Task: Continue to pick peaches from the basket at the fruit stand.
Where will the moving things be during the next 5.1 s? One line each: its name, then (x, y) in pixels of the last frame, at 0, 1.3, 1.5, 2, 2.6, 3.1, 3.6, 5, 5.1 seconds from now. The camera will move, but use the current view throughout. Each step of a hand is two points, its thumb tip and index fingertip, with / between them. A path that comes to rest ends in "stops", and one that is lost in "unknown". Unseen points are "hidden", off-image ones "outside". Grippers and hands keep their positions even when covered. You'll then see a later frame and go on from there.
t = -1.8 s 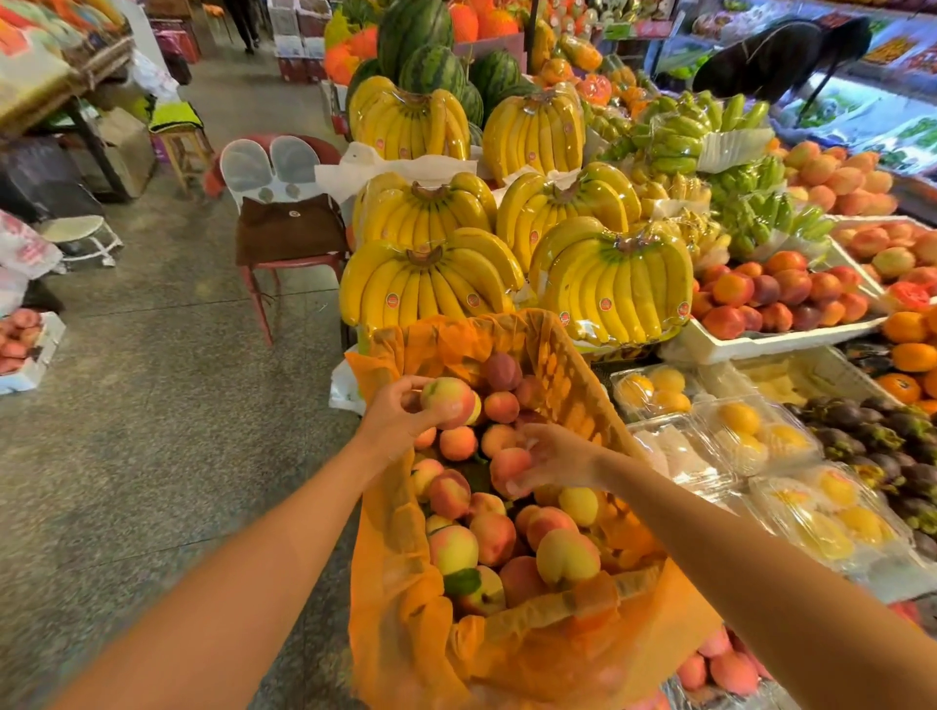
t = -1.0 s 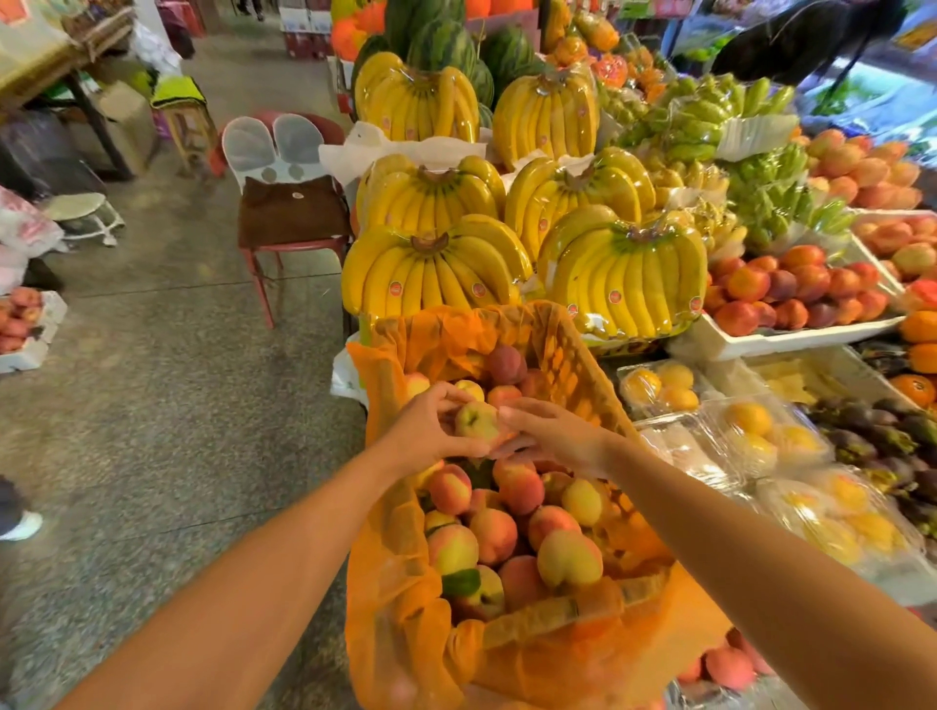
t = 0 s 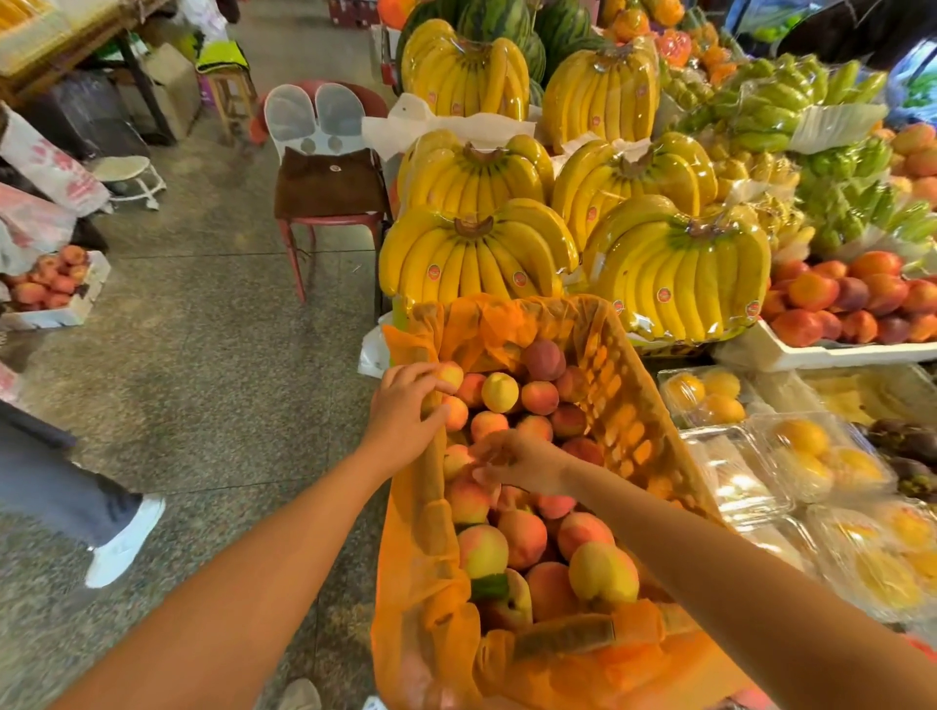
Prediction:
yellow peach: (499, 391) (578, 360) (630, 364) (640, 375) (623, 384) (598, 421) (591, 449) (561, 507) (561, 507)
dark purple-red peach: (543, 360) (543, 360) (547, 360) (548, 359) (557, 393) (535, 419) (526, 440) (539, 555) (539, 555)
left hand: (448, 400)/(454, 386) (529, 370)/(533, 345) (557, 380)/(544, 347) (556, 367)/(550, 345) (570, 409)/(558, 373) (549, 460)/(548, 394) (546, 440)/(546, 423) (515, 429)/(523, 427) (499, 400)/(505, 398)
right hand: (475, 473)/(472, 455) (570, 377)/(579, 345) (621, 382)/(627, 347) (627, 392)/(635, 355) (613, 400)/(623, 358) (586, 444)/(594, 385) (583, 460)/(579, 412) (551, 498)/(542, 471) (547, 483)/(540, 466)

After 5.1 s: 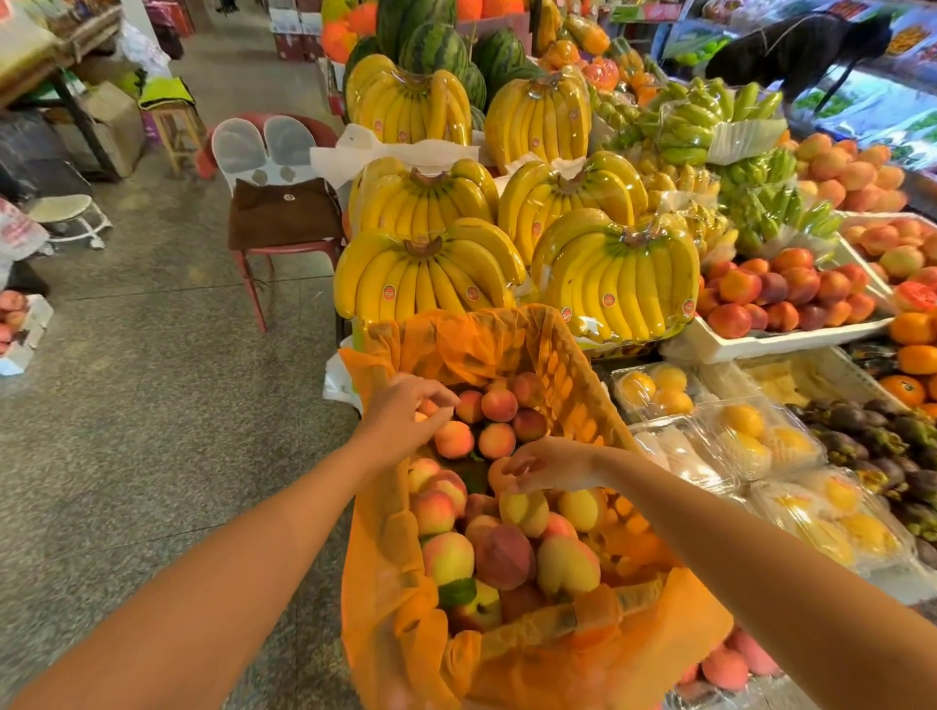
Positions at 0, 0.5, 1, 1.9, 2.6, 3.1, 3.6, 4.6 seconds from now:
pink-red peach: (499, 404) (499, 401) (495, 397) (567, 422) (570, 423) (573, 407) (573, 440) (621, 547)
red creased peach: (496, 441) (496, 441) (496, 441) (493, 435) (505, 430) (518, 409) (500, 444) (513, 562)
left hand: (454, 409)/(460, 407) (413, 381)/(401, 349) (408, 377)/(407, 356) (498, 445)/(495, 414) (512, 435)/(500, 406) (527, 408)/(524, 394) (510, 414)/(545, 435) (537, 590)/(551, 549)
right hand: (508, 485)/(502, 470) (485, 414)/(497, 377) (482, 408)/(503, 382) (572, 435)/(584, 375) (577, 435)/(581, 388) (570, 425)/(571, 390) (589, 425)/(559, 437) (631, 546)/(595, 515)

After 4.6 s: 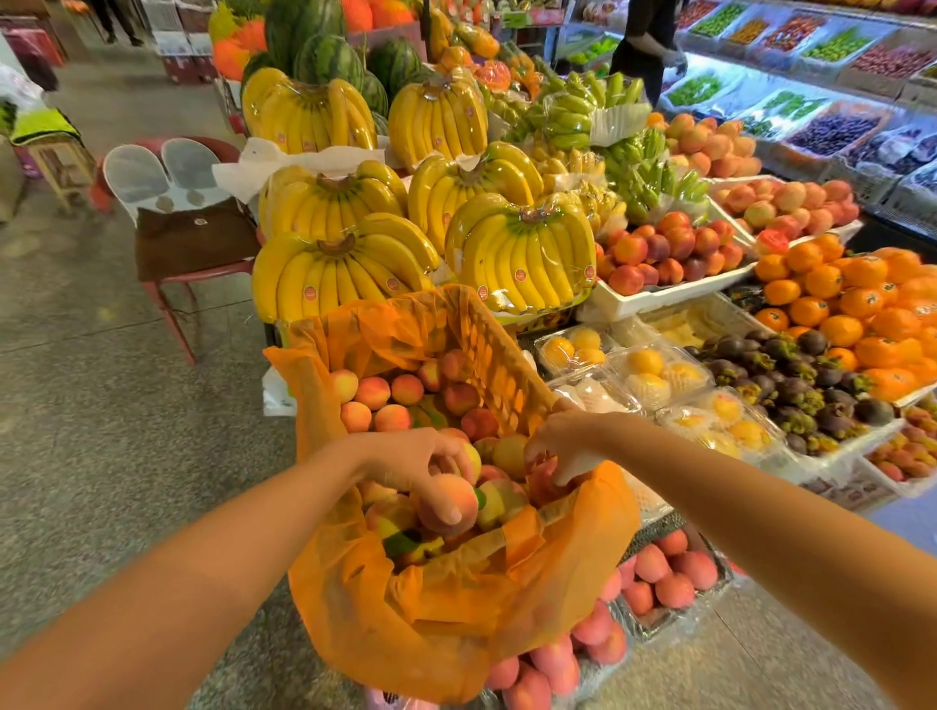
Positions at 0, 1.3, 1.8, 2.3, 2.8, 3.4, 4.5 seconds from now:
red creased peach: (448, 504) (423, 537) stops
orange-red peach: (390, 417) (390, 417) (393, 422) (450, 332) (494, 344) (511, 352) (485, 375)
green-yellow blushed peach: (455, 365) (455, 365) (455, 365) (455, 365) (455, 365) (448, 358) (425, 375)
left hand: (466, 516)/(478, 483) (354, 371)/(346, 358) (341, 373)/(344, 366) (424, 349)/(419, 344) (455, 379)/(448, 352) (465, 378)/(450, 350) (418, 388)/(443, 356)
right hand: (552, 473)/(522, 456) (408, 405)/(403, 385) (389, 438)/(381, 407) (444, 340)/(441, 319) (491, 349)/(488, 326) (511, 359)/(503, 333) (485, 396)/(479, 347)

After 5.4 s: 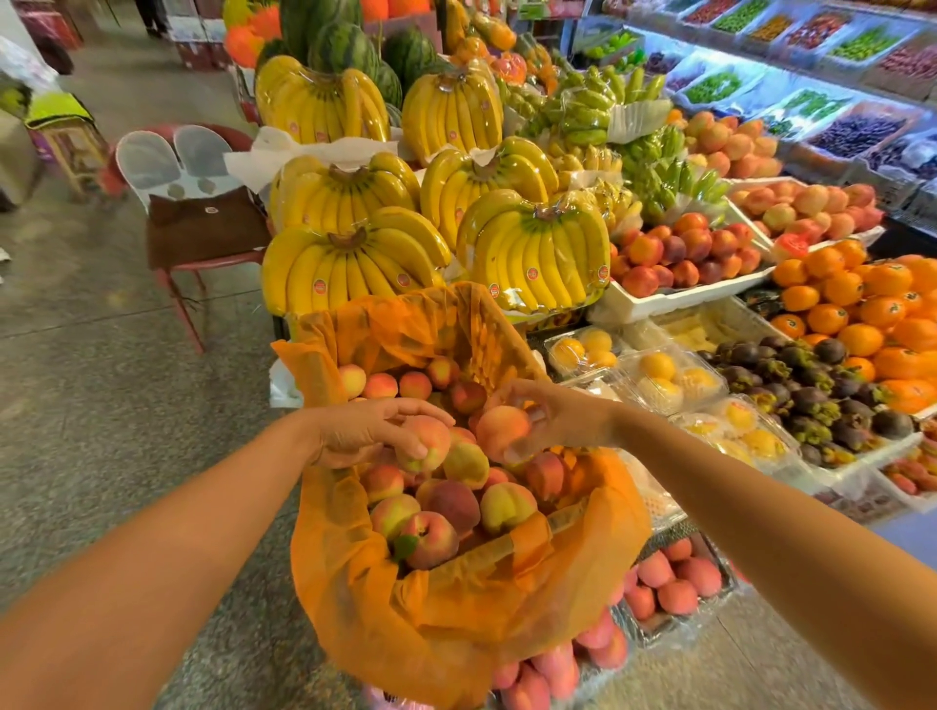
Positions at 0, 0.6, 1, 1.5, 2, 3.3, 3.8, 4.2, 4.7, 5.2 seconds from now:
orange-red peach: (502, 433) (549, 484) stops
green-yellow blushed peach: (422, 442) (478, 514) (493, 507) stops
yellow and pink peach: (350, 381) (350, 381) (350, 381) (350, 381) (350, 381) (367, 376) (455, 338) (520, 341) (535, 354) (530, 357)
left hand: (431, 460)/(455, 427) (475, 524)/(493, 487) (496, 504)/(506, 480) (414, 387)/(421, 386) (346, 384)/(352, 373) (335, 369)/(328, 344) (399, 357)/(404, 346) (446, 385)/(448, 366) (435, 401)/(421, 372) (426, 411)/(415, 379)
right hand: (506, 455)/(489, 412) (558, 506)/(524, 457) (544, 492)/(527, 460) (467, 393)/(458, 388) (388, 452)/(391, 449) (353, 389)/(373, 364) (447, 369)/(451, 320) (516, 357)/(515, 323) (538, 343)/(529, 355) (529, 356)/(523, 352)

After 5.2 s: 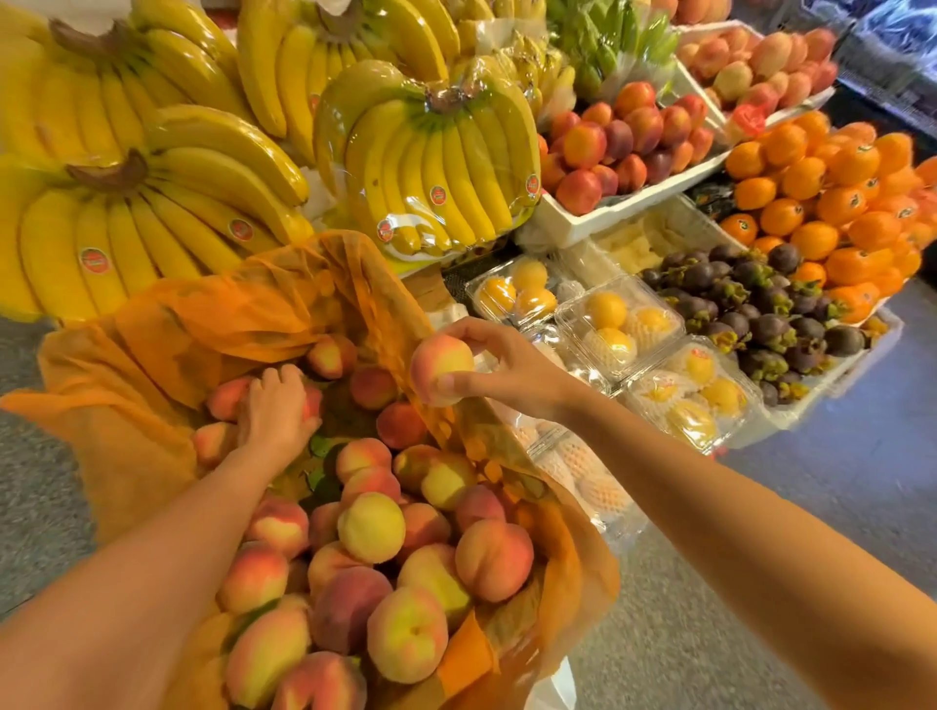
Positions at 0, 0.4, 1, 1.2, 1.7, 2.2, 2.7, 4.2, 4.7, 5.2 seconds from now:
yellow and pink peach: (441, 369) (403, 379) (366, 465) (366, 482) (380, 490) (420, 534) (427, 513) stops
red-orange peach: (303, 400) (332, 428) (254, 512) (245, 539) (266, 554) (277, 576) (297, 570) (311, 518) stops
left hand: (317, 421)/(292, 379) (348, 441)/(354, 398) (263, 544)/(305, 438) (261, 523)/(314, 445) (274, 584)/(324, 469) (290, 609)/(311, 521) (296, 602)/(316, 521) (320, 508)/(321, 482) (267, 443)/(288, 426) (132, 430)/(118, 372)
right hand: (438, 377)/(432, 352) (400, 417)/(401, 339) (384, 491)/(359, 404) (378, 475)/(367, 438) (391, 520)/(356, 422) (432, 557)/(383, 490) (446, 523)/(394, 485) (349, 488)/(344, 477) (333, 478)/(329, 463) (226, 471)/(219, 432)

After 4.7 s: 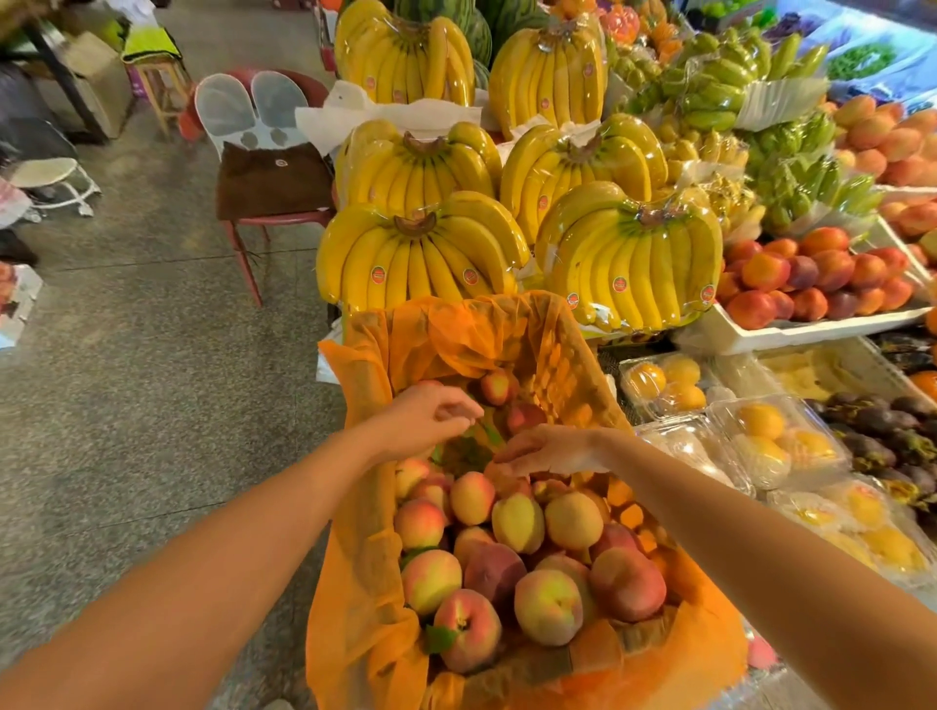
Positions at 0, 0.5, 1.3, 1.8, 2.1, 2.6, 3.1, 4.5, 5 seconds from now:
red blushed peach: (425, 395) (425, 395) (422, 393) (426, 396) (427, 399) (445, 391) (428, 386) (339, 387) (341, 384)
left hand: (471, 421)/(484, 415) (387, 383)/(386, 345) (381, 383)/(388, 348) (381, 383)/(388, 351) (381, 382)/(388, 351) (391, 379)/(393, 364) (457, 398)/(430, 360) (342, 385)/(350, 367) (357, 383)/(354, 357)
right hand: (499, 469)/(491, 461) (415, 440)/(413, 412) (411, 396)/(443, 381) (413, 396)/(459, 386) (415, 397)/(450, 394) (435, 412)/(453, 370) (428, 416)/(436, 353) (394, 439)/(401, 403) (398, 421)/(422, 398)

